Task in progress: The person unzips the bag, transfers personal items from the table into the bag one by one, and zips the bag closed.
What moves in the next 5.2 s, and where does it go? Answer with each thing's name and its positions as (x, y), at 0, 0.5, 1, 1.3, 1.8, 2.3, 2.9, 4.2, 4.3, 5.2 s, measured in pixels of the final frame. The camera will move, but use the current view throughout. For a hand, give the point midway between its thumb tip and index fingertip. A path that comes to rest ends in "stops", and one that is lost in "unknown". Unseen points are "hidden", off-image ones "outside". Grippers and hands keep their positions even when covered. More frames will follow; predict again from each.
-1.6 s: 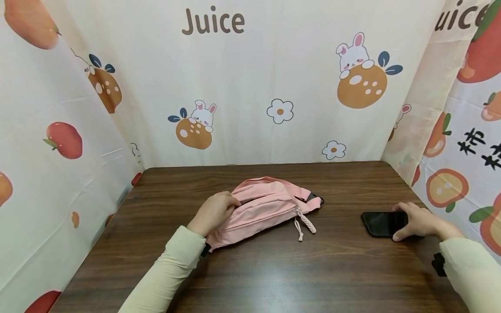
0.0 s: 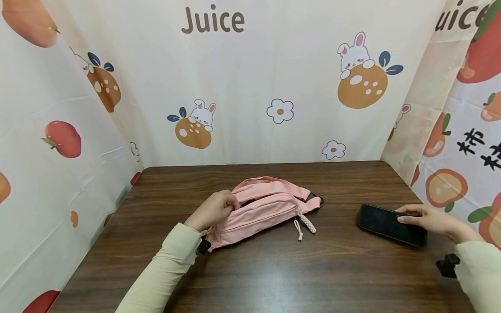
black smartphone: (391, 225) (371, 215) (351, 199) (338, 193) (309, 188) (284, 185) (274, 193) (266, 206) (265, 206) (252, 204)
left hand: (234, 209) (237, 209) (237, 208) (237, 209) (237, 209) (236, 207) (236, 203) (235, 197) stops
right hand: (400, 218) (381, 207) (362, 192) (351, 186) (320, 180) (292, 175) (279, 185) (270, 196) (269, 196) (257, 193)

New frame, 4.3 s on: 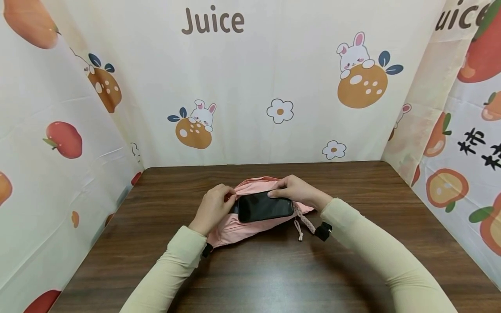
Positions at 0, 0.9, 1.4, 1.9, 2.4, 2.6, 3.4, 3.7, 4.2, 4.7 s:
black smartphone: (265, 206) (252, 204) (251, 201) (254, 201) (256, 201) (256, 200) (255, 200) (255, 200) hidden hidden
left hand: (235, 197) (237, 198) (237, 198) (241, 198) (247, 197) (247, 196) (246, 194) (246, 193) (246, 195) (243, 203)
right hand: (269, 196) (257, 193) (263, 193) (267, 195) (267, 201) (267, 201) (272, 204) (273, 200) stops

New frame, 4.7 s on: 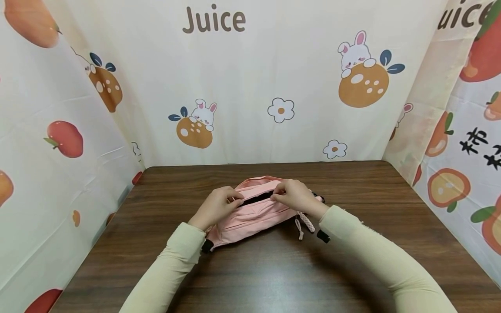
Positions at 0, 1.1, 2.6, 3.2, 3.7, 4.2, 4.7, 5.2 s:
left hand: (244, 202) (220, 207) (215, 208) (215, 208) (215, 209) (213, 211) (213, 215) (215, 219)
right hand: (272, 200) (240, 201) (213, 231) (210, 225) (210, 224) (211, 223) (211, 220) (211, 215)

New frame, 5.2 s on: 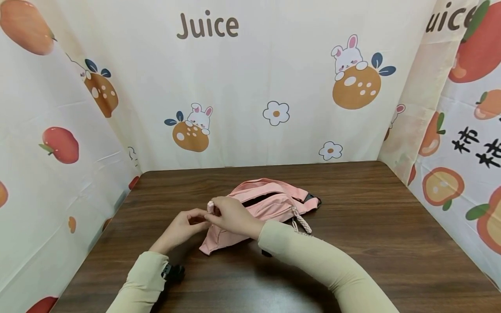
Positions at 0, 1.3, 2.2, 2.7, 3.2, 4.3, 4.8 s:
left hand: (211, 222) (214, 227) (214, 228) (216, 227) (225, 220) (221, 221) (221, 221)
right hand: (207, 217) (219, 205) (239, 194) (253, 189) (253, 189) (279, 182) (298, 182)

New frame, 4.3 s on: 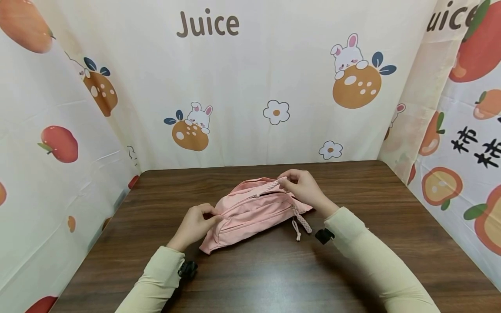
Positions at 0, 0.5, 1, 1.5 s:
right hand: (279, 181) (298, 181) (309, 183) unknown

